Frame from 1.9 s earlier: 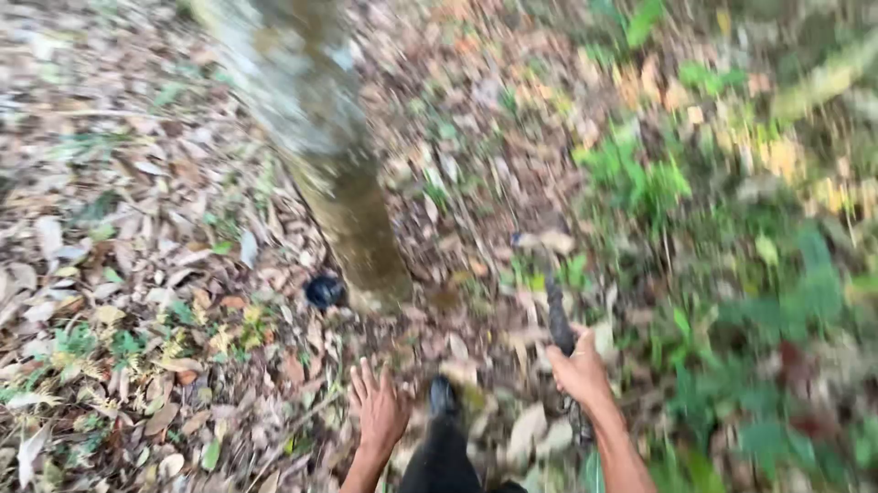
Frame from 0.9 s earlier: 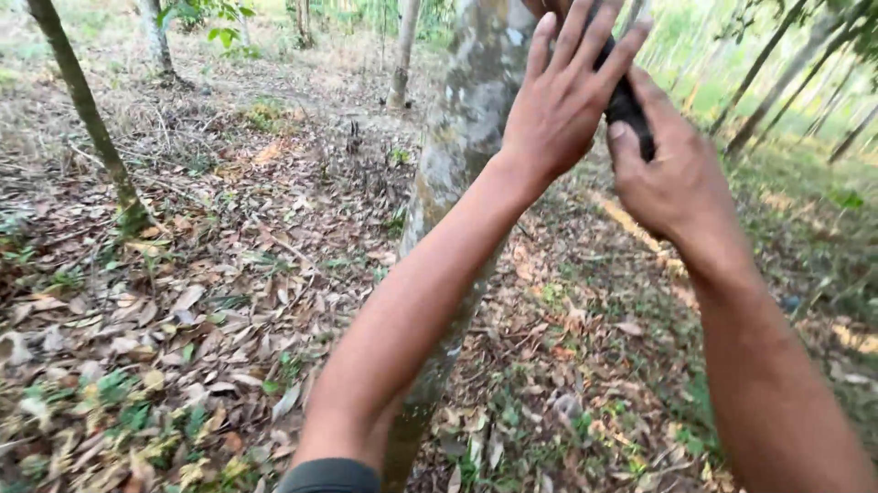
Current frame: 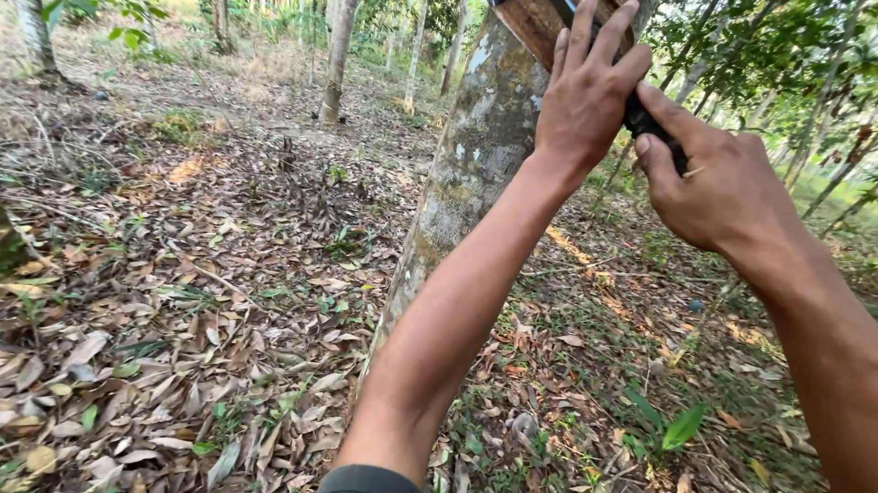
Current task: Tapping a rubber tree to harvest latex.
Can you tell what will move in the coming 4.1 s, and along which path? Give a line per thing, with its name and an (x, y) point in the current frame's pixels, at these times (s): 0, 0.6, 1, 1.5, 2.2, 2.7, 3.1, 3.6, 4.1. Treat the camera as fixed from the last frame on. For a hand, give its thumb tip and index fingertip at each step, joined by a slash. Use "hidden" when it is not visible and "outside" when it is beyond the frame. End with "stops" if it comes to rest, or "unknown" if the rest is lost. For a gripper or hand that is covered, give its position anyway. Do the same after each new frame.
curved rubber tapping knife with black wrapped handle: (637, 112) (631, 112) (641, 102) (664, 61) (686, 92) (714, 122) (680, 112) (681, 115) (656, 131)
left hand: (629, 73)/(637, 53) (622, 67)/(627, 57) (635, 55)/(635, 45) (649, 21)/(658, 1) (663, 60)/(671, 51) (703, 95)/(704, 82) (660, 76)/(665, 66) (664, 82)/(666, 67) (650, 112)/(650, 96)
right hand: (640, 146)/(645, 87) (638, 151)/(640, 100) (655, 140)/(653, 79) (689, 82)/(673, 19) (713, 121)/(700, 60) (739, 169)/(723, 118) (711, 150)/(695, 90) (716, 152)/(694, 98) (674, 169)/(657, 122)

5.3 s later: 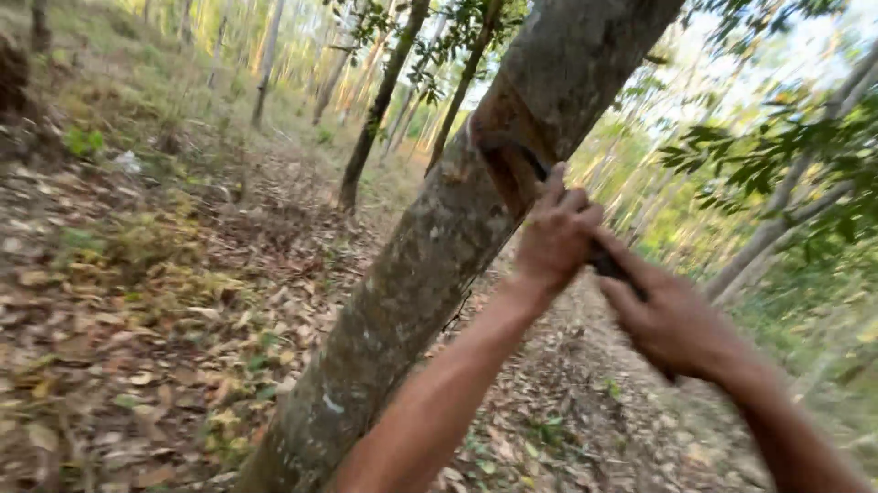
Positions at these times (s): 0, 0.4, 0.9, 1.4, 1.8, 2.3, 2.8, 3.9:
curved rubber tapping knife with black wrapped handle: (593, 249) (589, 250) (610, 258) (601, 265) (596, 259) (580, 260) (563, 253) (543, 260)
left hand: (593, 218)/(595, 217) (581, 215)/(584, 212) (605, 227)/(608, 218) (597, 235)/(598, 226) (596, 234)/(596, 225) (570, 232)/(568, 228) (555, 232)/(559, 225) (548, 244)/(546, 239)
right hand: (608, 284)/(612, 232) (595, 281)/(600, 232) (618, 294)/(612, 246) (617, 293)/(615, 251) (609, 288)/(597, 250) (596, 288)/(590, 252) (576, 278)/(565, 246) (555, 284)/(546, 257)

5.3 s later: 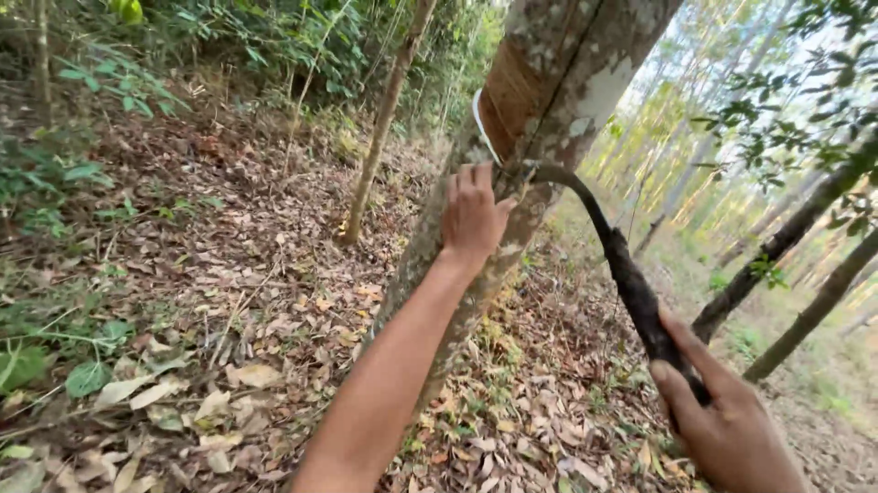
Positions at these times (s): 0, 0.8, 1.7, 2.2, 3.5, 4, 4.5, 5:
curved rubber tapping knife with black wrapped handle: (623, 267) (560, 149) (585, 203) (570, 223) (583, 306) (497, 403) (487, 420) (475, 441)
left hand: (512, 198)/(491, 167) (518, 316)/(513, 333) (438, 352)/(443, 365) (451, 346)/(438, 328) (347, 338)/(346, 286) (350, 391)/(336, 335) (344, 407)/(335, 351) (338, 447)/(328, 390)
right hand: (647, 364)/(662, 311) (506, 232)/(527, 233) (531, 287)/(541, 300) (519, 297)/(524, 309) (511, 337)/(524, 345) (450, 413)/(464, 414) (439, 434)/(454, 436) (435, 453)/(443, 454)

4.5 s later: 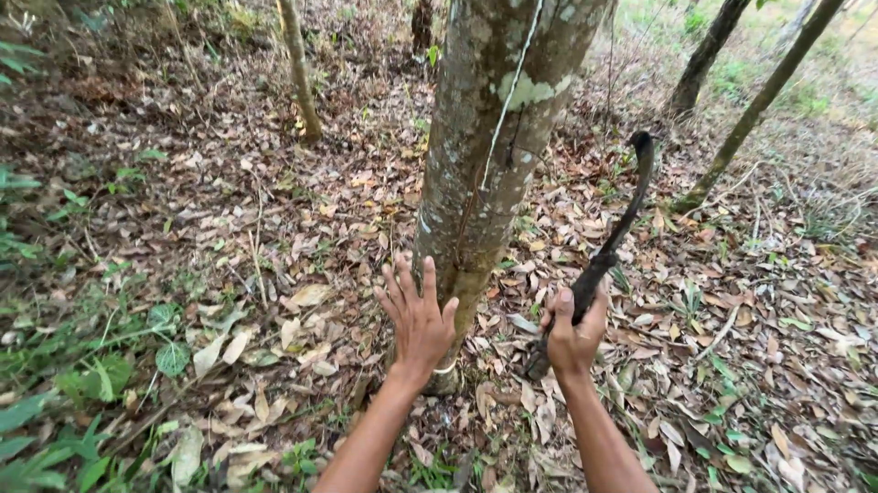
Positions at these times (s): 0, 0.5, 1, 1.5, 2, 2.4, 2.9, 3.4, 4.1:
curved rubber tapping knife with black wrapped handle: (602, 263) (591, 283) (583, 315) (583, 329) (580, 325) (606, 146) (589, 124) (583, 124) (583, 128)
left hand: (455, 299)/(425, 258) (460, 330)/(429, 291) (460, 354)/(430, 317) (469, 363)/(436, 326) (464, 348)/(432, 316) (479, 187)/(465, 191) (475, 162)/(482, 189) (472, 158)/(478, 180) (479, 157)/(480, 187)
right hand: (564, 291)/(572, 286) (560, 306)/(562, 303) (553, 338)/(555, 338) (558, 357)/(560, 362) (557, 353)/(558, 356) (560, 177)/(587, 188) (543, 165)/(570, 163) (542, 166)/(567, 154) (541, 161)/(570, 163)

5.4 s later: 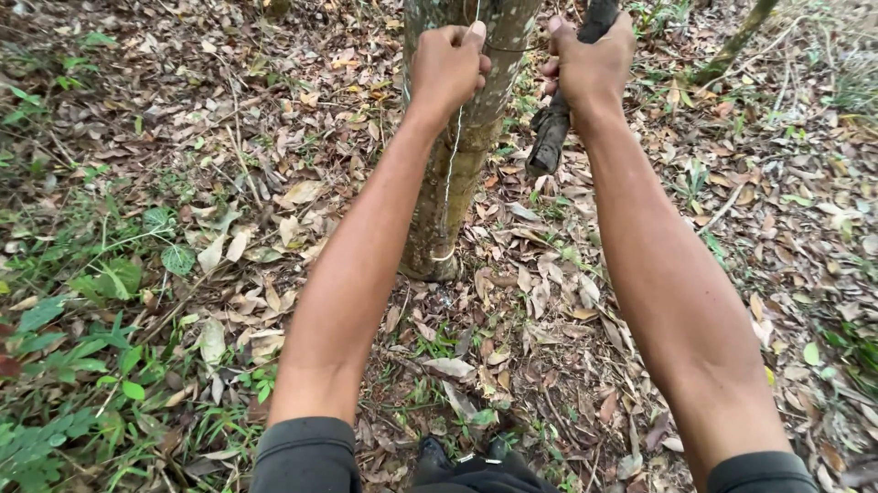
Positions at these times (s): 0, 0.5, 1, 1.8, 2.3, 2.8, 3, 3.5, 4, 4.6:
curved rubber tapping knife with black wrapped handle: (598, 19) (605, 30) (597, 50) (621, 63) (629, 67) (508, 172) (399, 279) hidden hidden hidden
left hand: (478, 38)/(481, 43) (481, 42)/(484, 48) (473, 44)/(478, 55) (474, 44)/(458, 31) (450, 56)/(423, 37) (379, 257)/(316, 238) outside unknown
right hand: (556, 20)/(583, 22) (558, 35)/(588, 42) (555, 53)/(579, 67) (584, 58)/(604, 70) (590, 72)/(613, 66) (486, 197)/(499, 156) (384, 315)/(385, 282) unknown

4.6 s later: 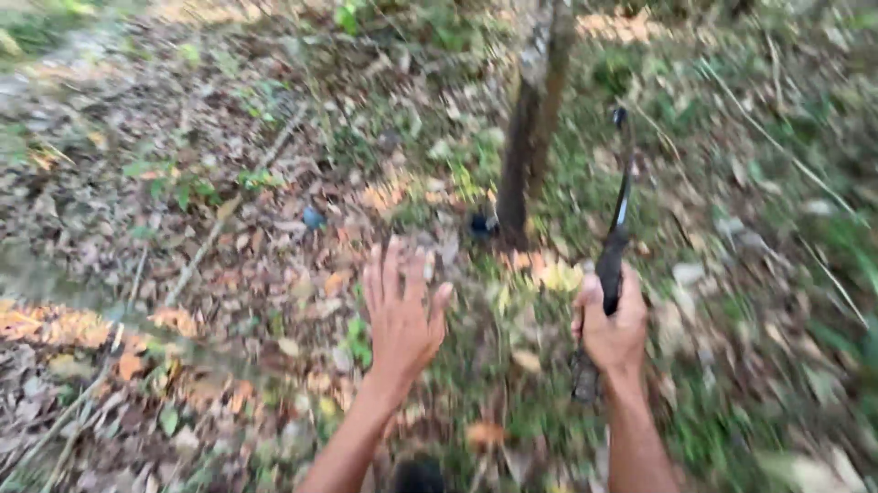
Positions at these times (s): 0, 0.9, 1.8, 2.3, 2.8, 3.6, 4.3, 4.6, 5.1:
curved rubber tapping knife with black wrapped handle: (612, 252) outside outside outside outside outside outside outside outside
left hand: (444, 289)/(420, 252) outside outside outside outside outside outside outside outside
right hand: (590, 279)/(596, 275) (499, 12)/(517, 6) outside outside outside outside outside outside outside

